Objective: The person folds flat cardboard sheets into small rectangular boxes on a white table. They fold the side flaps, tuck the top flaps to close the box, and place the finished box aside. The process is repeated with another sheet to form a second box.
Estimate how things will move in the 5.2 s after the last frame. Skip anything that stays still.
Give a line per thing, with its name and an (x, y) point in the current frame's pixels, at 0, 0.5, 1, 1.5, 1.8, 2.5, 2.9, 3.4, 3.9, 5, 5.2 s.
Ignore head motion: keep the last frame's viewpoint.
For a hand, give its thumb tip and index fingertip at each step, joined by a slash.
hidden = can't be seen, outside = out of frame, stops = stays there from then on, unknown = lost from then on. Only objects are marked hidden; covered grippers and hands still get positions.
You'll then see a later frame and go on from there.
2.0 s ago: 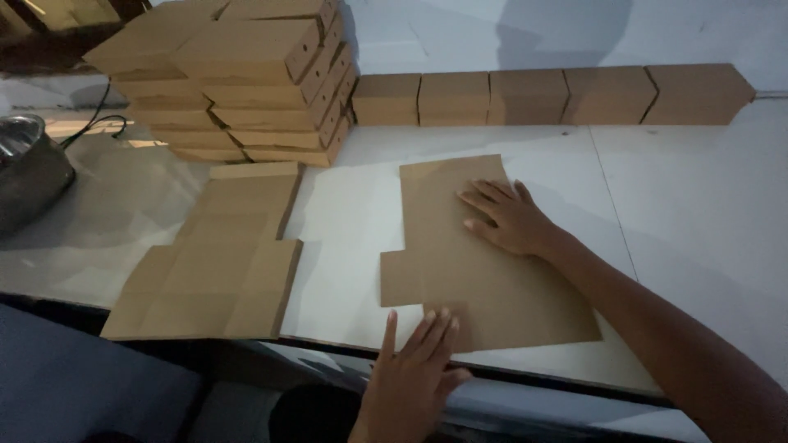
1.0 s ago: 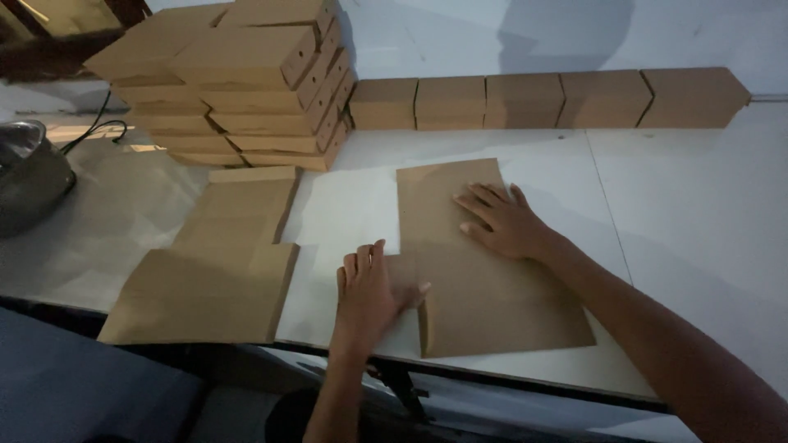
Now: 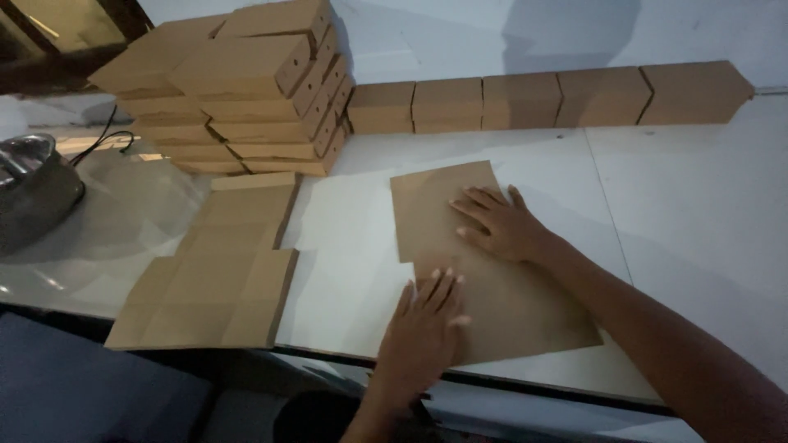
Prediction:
left hand: (464, 320)/(462, 280) (467, 305)/(445, 260) (445, 313)/(457, 273) (449, 282)/(412, 243) (437, 262)/(406, 227) (452, 262)/(442, 241) (431, 240)/(436, 209) (410, 204)/(393, 181) (405, 197)/(389, 175) (392, 202)/(372, 169) (417, 184)/(406, 176)
right hand: (460, 231)/(451, 202) (460, 232)/(451, 200) (456, 230)/(451, 206) (455, 231)/(452, 207) (455, 231)/(451, 209) (450, 229)/(448, 208) (453, 229)/(448, 207) (455, 231)/(450, 208) (450, 231)/(446, 207) (454, 237)/(463, 218) (450, 235)/(449, 208)

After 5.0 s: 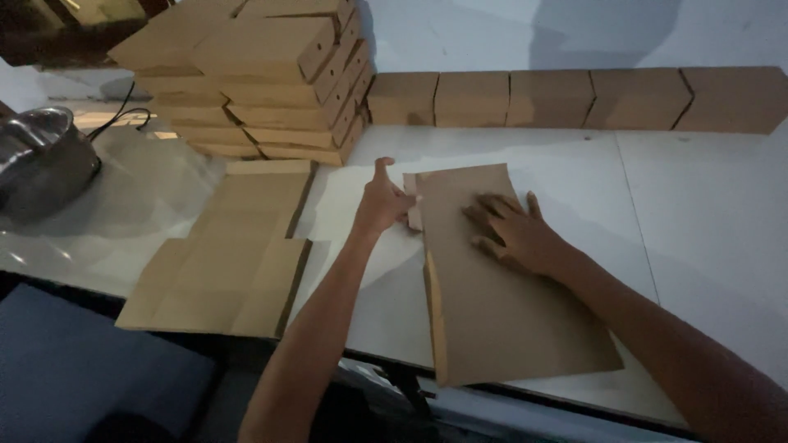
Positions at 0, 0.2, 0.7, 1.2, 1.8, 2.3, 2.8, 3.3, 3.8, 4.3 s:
left hand: (411, 200)/(391, 164) (438, 183)/(427, 174) (437, 196)/(438, 174) (439, 203)/(437, 186) (442, 214)/(437, 179) (435, 210)/(425, 184) (440, 211)/(427, 156) (444, 209)/(444, 176) (471, 181)/(471, 159) (472, 166)/(484, 153)
right hand: (473, 241)/(483, 220) (470, 239)/(470, 210) (471, 238)/(469, 211) (471, 239)/(465, 209) (470, 240)/(469, 214) (472, 241)/(472, 215) (471, 239)/(468, 210) (470, 242)/(464, 209) (468, 242)/(465, 221) (504, 195)/(518, 164)

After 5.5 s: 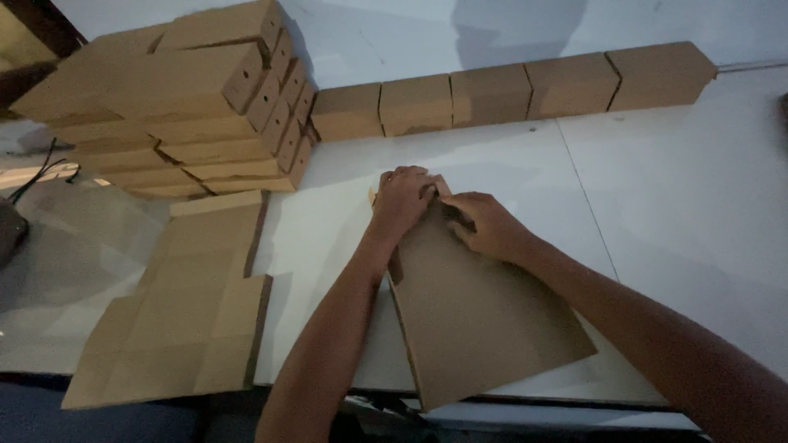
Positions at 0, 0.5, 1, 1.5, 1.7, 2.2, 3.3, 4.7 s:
brown cardboard box blank: (461, 283) (461, 284) (465, 285) (470, 284) (470, 285) (467, 285) (460, 281) (449, 269)
left hand: (432, 185)/(432, 181) (447, 195)/(449, 191) (443, 203)/(452, 185) (459, 211)/(461, 186) (457, 211)/(458, 192) (443, 213)/(453, 203) (455, 223)/(462, 194) (458, 259)/(470, 203)
right hand: (457, 223)/(441, 202) (450, 234)/(447, 225) (451, 244)/(463, 244) (473, 216)/(486, 212) (474, 219)/(487, 217) (464, 236)/(453, 236) (490, 222)/(509, 235) (483, 267)/(510, 263)

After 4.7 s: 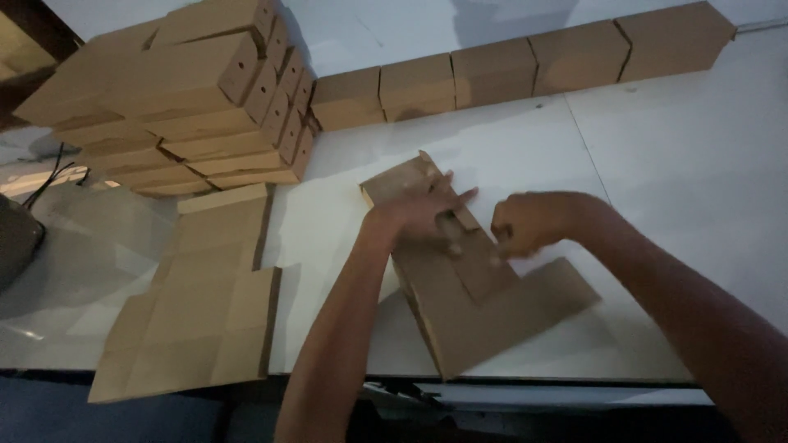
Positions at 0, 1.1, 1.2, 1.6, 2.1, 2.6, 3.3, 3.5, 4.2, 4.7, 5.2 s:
brown cardboard box blank: (456, 261) (436, 251) (436, 252) (435, 249) (433, 248) (431, 249) (424, 252) (421, 252) (419, 253) (414, 243) (414, 219)
left hand: (465, 251)/(476, 192) (447, 237)/(454, 185) (447, 240)/(454, 186) (449, 238)/(455, 186) (446, 242)/(455, 186) (444, 241)/(454, 188) (443, 233)/(450, 188) (409, 169)/(410, 134) (457, 356)/(412, 258) (421, 335)/(392, 220) (385, 233)/(373, 204)
right hand: (491, 259)/(519, 253) (501, 266)/(526, 246) (508, 277)/(530, 251) (507, 281)/(522, 260) (505, 275)/(524, 260) (501, 265)/(523, 264) (506, 313)/(523, 285) (490, 312)/(514, 281) (497, 305)/(470, 229) (483, 317)/(454, 228) (466, 251)/(468, 219)

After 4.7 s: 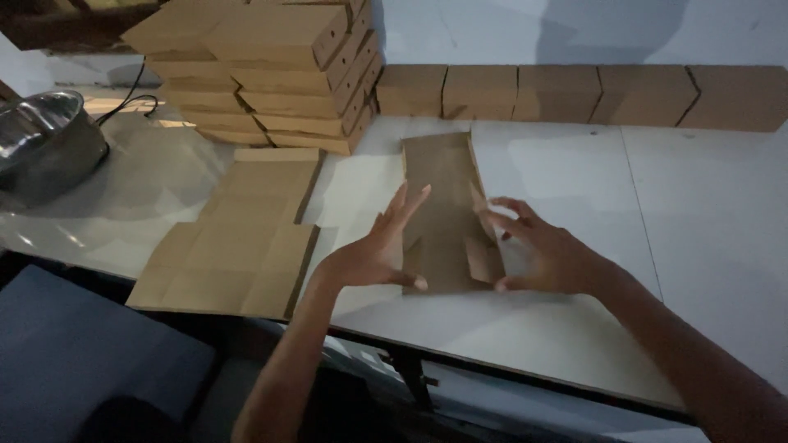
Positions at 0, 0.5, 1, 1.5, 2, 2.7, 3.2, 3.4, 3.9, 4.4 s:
brown cardboard box blank: (445, 215) (448, 197) (468, 186) (494, 172) (504, 199) (470, 176) (465, 178) (474, 175) (476, 176) (473, 186)
left hand: (433, 295)/(430, 189) (419, 202)/(413, 175) (448, 179)/(429, 163) (459, 187)/(459, 160) (459, 187)/(457, 175) (413, 135)/(426, 159) (407, 140)/(426, 170) (427, 156)/(437, 167) (435, 142)/(444, 150) (431, 147)/(447, 163)
right hand: (492, 295)/(483, 212) (489, 235)/(497, 209) (518, 203)/(520, 193) (541, 201)/(561, 166) (552, 202)/(536, 186) (555, 209)/(549, 157) (551, 214)/(545, 157) (543, 205)/(548, 156) (538, 221)/(542, 183) (535, 229)/(548, 197)

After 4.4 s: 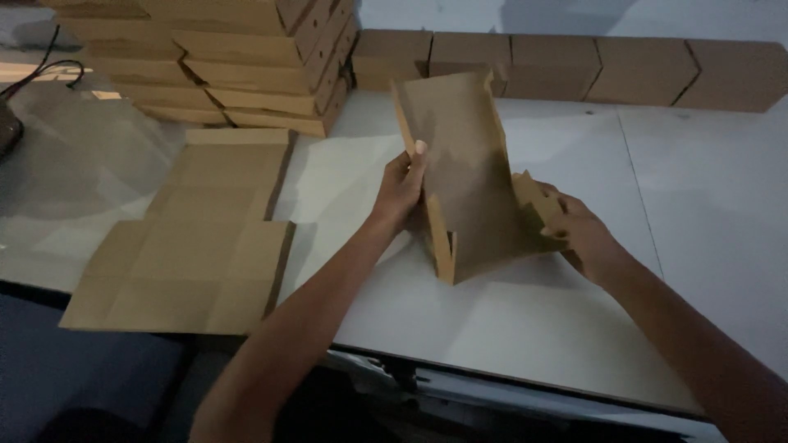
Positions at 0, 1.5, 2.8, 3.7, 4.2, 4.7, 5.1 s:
brown cardboard box blank: (469, 182) (503, 196) (506, 213) (511, 212) (493, 212) (498, 205) (504, 211)
left hand: (423, 139)/(438, 155) (452, 171)/(454, 156) (445, 184)/(471, 138) (456, 174)/(463, 148) (430, 161)/(440, 152) (423, 164)/(446, 159) (440, 168)/(455, 162)
right hand: (538, 232)/(548, 193) (538, 190)/(541, 158) (565, 192)/(574, 154) (562, 191)/(591, 150) (604, 281)/(588, 141) (557, 203)/(549, 176) (562, 191)/(558, 186)

